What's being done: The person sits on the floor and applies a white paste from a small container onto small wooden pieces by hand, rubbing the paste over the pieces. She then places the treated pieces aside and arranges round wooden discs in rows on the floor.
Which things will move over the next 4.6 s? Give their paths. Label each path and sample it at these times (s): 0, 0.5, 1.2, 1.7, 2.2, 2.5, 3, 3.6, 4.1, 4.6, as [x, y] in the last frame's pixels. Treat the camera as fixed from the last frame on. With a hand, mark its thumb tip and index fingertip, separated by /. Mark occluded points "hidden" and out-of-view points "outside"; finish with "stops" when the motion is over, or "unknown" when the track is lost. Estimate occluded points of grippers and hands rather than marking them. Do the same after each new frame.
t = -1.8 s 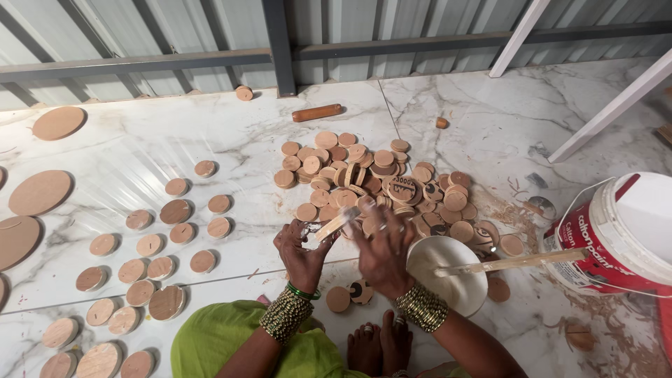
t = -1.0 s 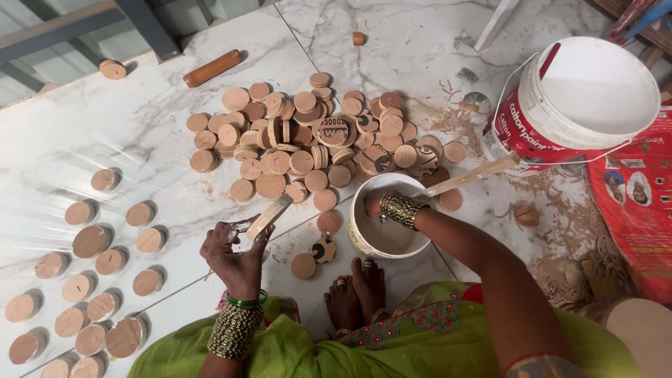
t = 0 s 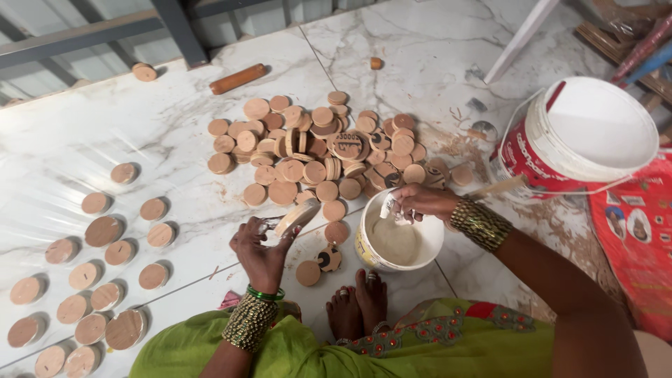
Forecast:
medium plain wooden disc: [297, 218] [302, 213] [295, 211] [295, 206] [292, 207] [293, 205] [290, 208] [288, 206] [289, 205] [284, 212]
left hand: [295, 232]/[271, 230] [304, 225]/[277, 221] [295, 224]/[269, 214] [292, 226]/[267, 215] [291, 223]/[264, 211] [292, 221]/[272, 211] [291, 224]/[265, 216] [290, 220]/[264, 216] [286, 216]/[266, 211] [279, 215]/[242, 187]
right hand: [399, 207]/[393, 211] [348, 196]/[324, 179] [324, 230]/[300, 216] [311, 234]/[288, 221] [312, 230]/[288, 214] [332, 207]/[320, 178] [319, 228]/[301, 210] [322, 225]/[300, 205] [310, 235]/[283, 224] [302, 236]/[280, 220]

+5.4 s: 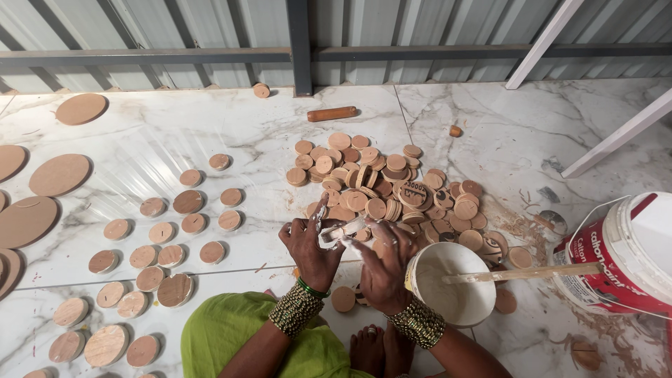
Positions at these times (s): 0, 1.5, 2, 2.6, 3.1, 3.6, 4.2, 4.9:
medium plain wooden disc: [346, 229] [345, 230] [337, 223] [281, 218] [252, 171] stops
thick wooden disc with black print on one face: [415, 195] [415, 195] [415, 195] [415, 195] [415, 195] [415, 195] [417, 197] [340, 214]
left hand: [345, 239]/[323, 198] [346, 233]/[323, 199] [335, 226]/[328, 198] [284, 208]/[258, 207] [263, 186]/[248, 222] [365, 220]/[355, 192] [425, 196]/[428, 180] [328, 217]/[335, 213]
right hand: [370, 254]/[351, 236] [376, 241]/[355, 218] [445, 202]/[446, 179] [453, 209]/[449, 183] [451, 215]/[445, 189] [471, 216]/[465, 190] [444, 313]/[431, 300] [412, 284]/[413, 284]

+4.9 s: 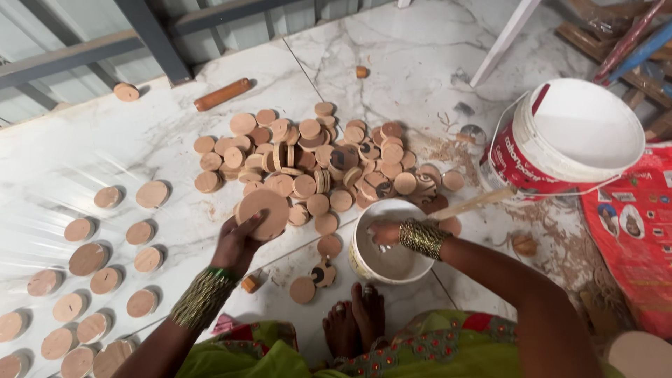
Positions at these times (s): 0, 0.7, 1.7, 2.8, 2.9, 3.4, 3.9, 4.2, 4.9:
thick wooden disc with black print on one face: [262, 214] [264, 255] [271, 235] [266, 235] [266, 235] [264, 236] [259, 239] stops
left hand: [255, 216]/[264, 208] [263, 262]/[265, 251] [284, 243]/[274, 225] [278, 243]/[267, 226] [277, 243]/[266, 227] [275, 241]/[264, 226] [265, 243]/[253, 223] [265, 242]/[255, 221] [271, 239]/[258, 224]
right hand: [367, 242]/[368, 240] [368, 247]/[368, 252] [329, 220]/[303, 200] [316, 227]/[287, 200] [316, 226]/[288, 197] [310, 223]/[281, 200] [299, 245]/[274, 228] [304, 233]/[286, 205] [310, 220]/[296, 247]

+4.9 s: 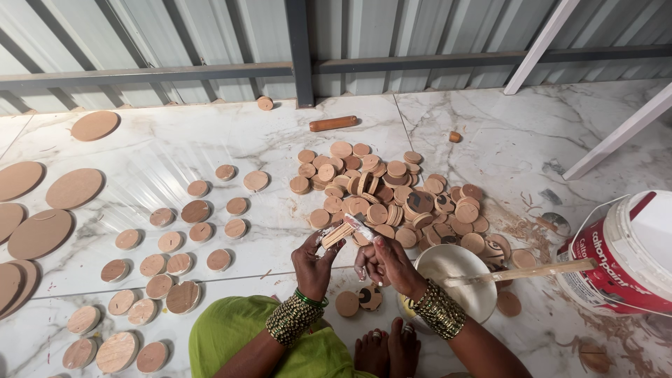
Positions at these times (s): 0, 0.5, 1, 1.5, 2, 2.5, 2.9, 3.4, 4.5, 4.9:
thick wooden disc with black print on one face: [339, 232] [337, 231] [325, 246] [328, 249] [347, 253] [350, 257] [339, 259] [348, 259] [355, 245] [347, 243]
left hand: [341, 242]/[335, 227] [333, 245]/[330, 227] [322, 259]/[320, 239] [324, 262]/[324, 242] [345, 266]/[343, 246] [345, 270]/[345, 250] [336, 272]/[333, 251] [342, 272]/[341, 254] [353, 260]/[350, 242] [346, 259]/[345, 242]
right hand: [381, 235]/[358, 258] [420, 237]/[417, 222] [416, 290]/[416, 289] [411, 296]/[418, 308] [452, 262]/[443, 266] [424, 289]/[421, 291] [419, 304]/[415, 309] [460, 286]/[443, 284] [395, 242]/[386, 214] [360, 252]/[342, 236]

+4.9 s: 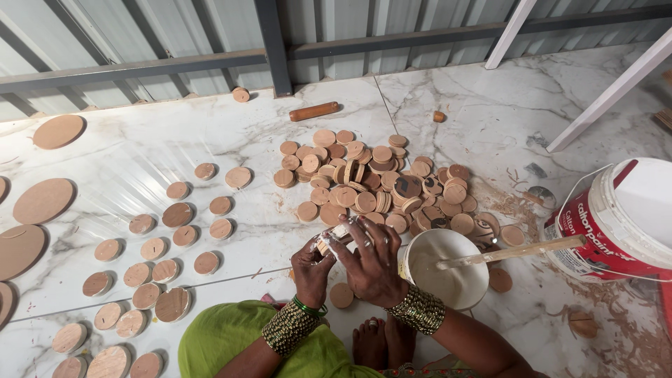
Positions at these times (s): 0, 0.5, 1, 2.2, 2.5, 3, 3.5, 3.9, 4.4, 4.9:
thick wooden disc with black print on one face: [337, 235] [334, 230] [332, 232] [333, 227] [333, 227] [333, 225] [333, 223] [333, 222] [349, 245] [347, 249]
left hand: [337, 251]/[335, 235] [334, 244]/[328, 226] [329, 247]/[326, 227] [330, 241]/[326, 224] [333, 240]/[326, 223] [332, 239]/[325, 223] [332, 239]/[327, 226] [334, 237]/[328, 225] [342, 246]/[343, 245] [340, 248]/[344, 247]
right hand: [350, 246]/[330, 231] [376, 234]/[362, 207] [348, 249]/[321, 235] [350, 245]/[327, 230] [371, 235]/[351, 214] [361, 235]/[343, 217] [353, 237]/[328, 225] [381, 215]/[359, 201] [368, 210]/[350, 210] [371, 210]/[354, 215]

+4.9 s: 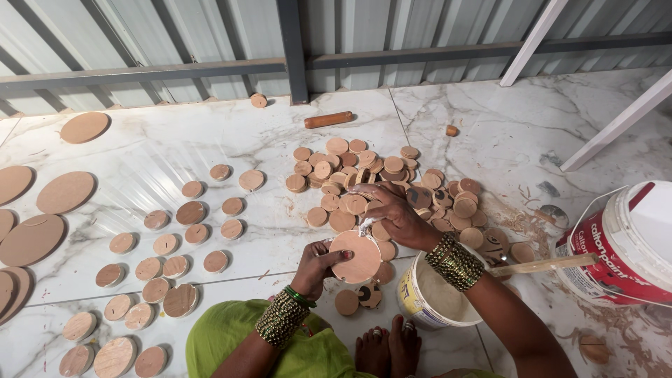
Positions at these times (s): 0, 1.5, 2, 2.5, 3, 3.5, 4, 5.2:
thick wooden disc with black print on one face: [355, 256] [341, 233] [343, 237] [354, 239] [343, 243] [344, 243] [353, 237] [338, 228]
left hand: [348, 254]/[351, 254] [341, 248]/[330, 231] [341, 250]/[329, 234] [346, 252]/[327, 233] [335, 253]/[318, 235] [335, 256]/[319, 238] [345, 250]/[330, 233] [335, 240]/[318, 225]
right hand: [380, 219]/[363, 222] [384, 247]/[364, 221] [364, 237]/[379, 199] [377, 239]/[382, 205] [431, 279]/[426, 267] [416, 288]/[416, 286] [453, 237]/[441, 236] [379, 243]/[363, 211]

